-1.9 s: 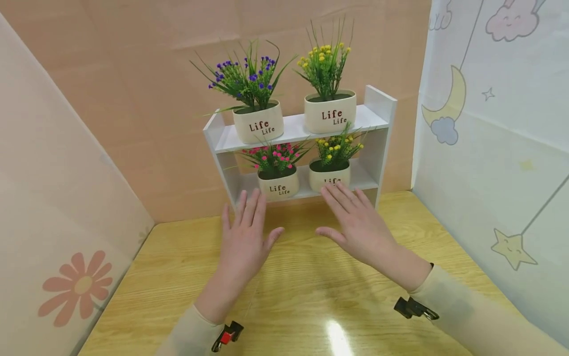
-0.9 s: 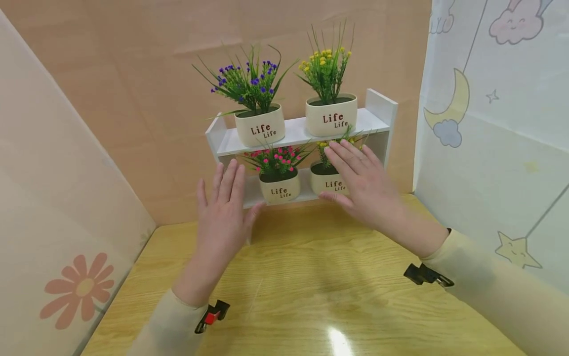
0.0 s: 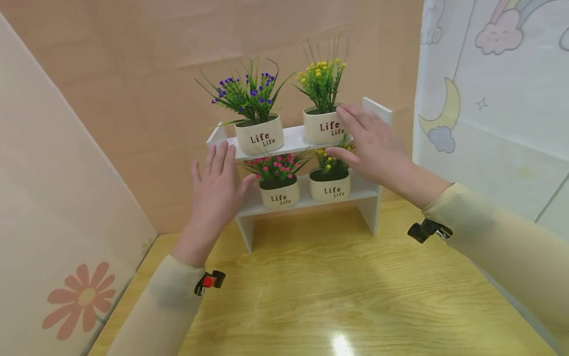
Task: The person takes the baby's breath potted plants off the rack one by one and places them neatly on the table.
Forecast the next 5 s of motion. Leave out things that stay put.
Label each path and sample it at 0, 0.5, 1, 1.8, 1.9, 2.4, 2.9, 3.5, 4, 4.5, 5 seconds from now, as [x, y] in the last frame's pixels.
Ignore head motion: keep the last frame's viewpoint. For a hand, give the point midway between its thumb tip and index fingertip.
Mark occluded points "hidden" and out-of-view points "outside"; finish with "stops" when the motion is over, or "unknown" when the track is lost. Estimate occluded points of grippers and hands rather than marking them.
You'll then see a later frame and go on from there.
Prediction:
yellow baby's breath plant in cream pot: [325, 110] [325, 110] [325, 110] [326, 110] [325, 109] [326, 109] [327, 106] [326, 98] [333, 110] [348, 123] [355, 150]
right hand: [339, 128] [344, 107] [338, 102] [337, 102] [337, 103] [338, 106] [338, 101] [337, 96] [343, 109] [358, 125] [368, 150]

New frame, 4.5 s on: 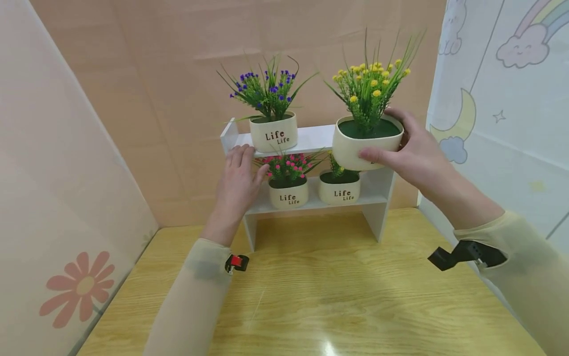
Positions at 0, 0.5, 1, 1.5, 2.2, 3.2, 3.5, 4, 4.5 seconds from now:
yellow baby's breath plant in cream pot: [368, 126] [373, 153] [378, 180] [386, 201] [391, 223] [404, 239] [408, 242] [396, 252] [384, 256]
right hand: [377, 128] [386, 155] [394, 182] [402, 204] [404, 228] [417, 243] [422, 247] [410, 258] [398, 262]

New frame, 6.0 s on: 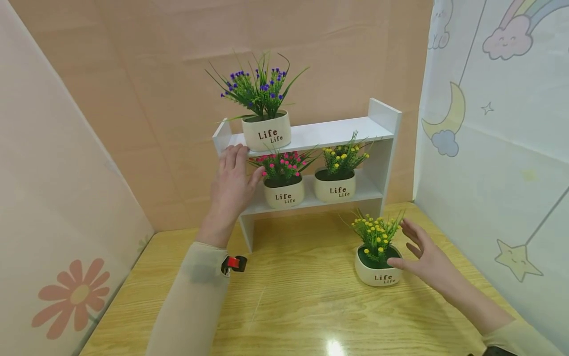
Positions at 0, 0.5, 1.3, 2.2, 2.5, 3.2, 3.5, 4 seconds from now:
right hand: [405, 241] [414, 206] [362, 152] [308, 119] [302, 112] [288, 112] [281, 110] [272, 117]

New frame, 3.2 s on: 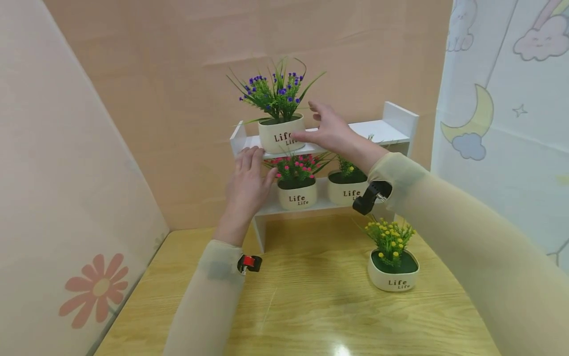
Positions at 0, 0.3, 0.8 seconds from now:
right hand: [305, 115] [298, 113] [289, 120]

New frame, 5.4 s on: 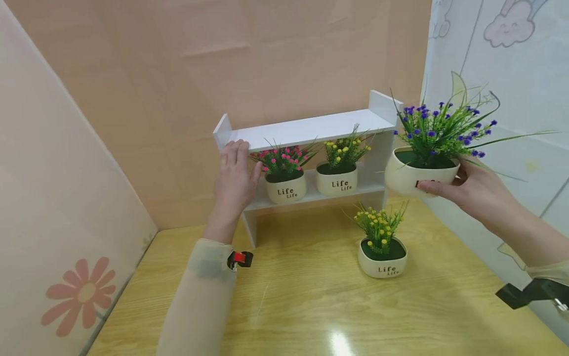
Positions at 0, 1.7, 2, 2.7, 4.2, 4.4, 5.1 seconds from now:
purple baby's breath plant in cream pot: [427, 155] [450, 221] [448, 228] [445, 240] stops
right hand: [438, 164] [465, 230] unknown

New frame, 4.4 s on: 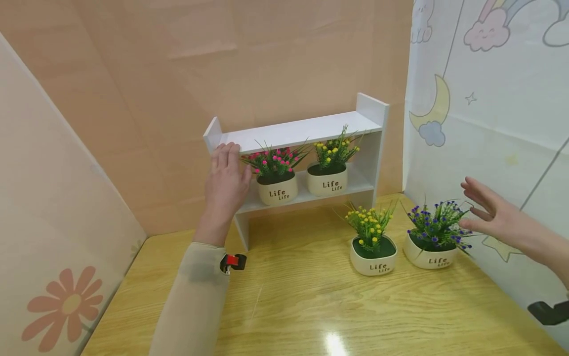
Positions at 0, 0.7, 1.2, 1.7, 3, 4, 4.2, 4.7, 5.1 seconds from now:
left hand: [246, 156] [246, 156] [246, 157] [246, 156] [247, 156] [247, 161] [249, 171] [261, 192] [265, 197]
right hand: [473, 198] [435, 156] [403, 147] [373, 147] [358, 146] [355, 146] unknown

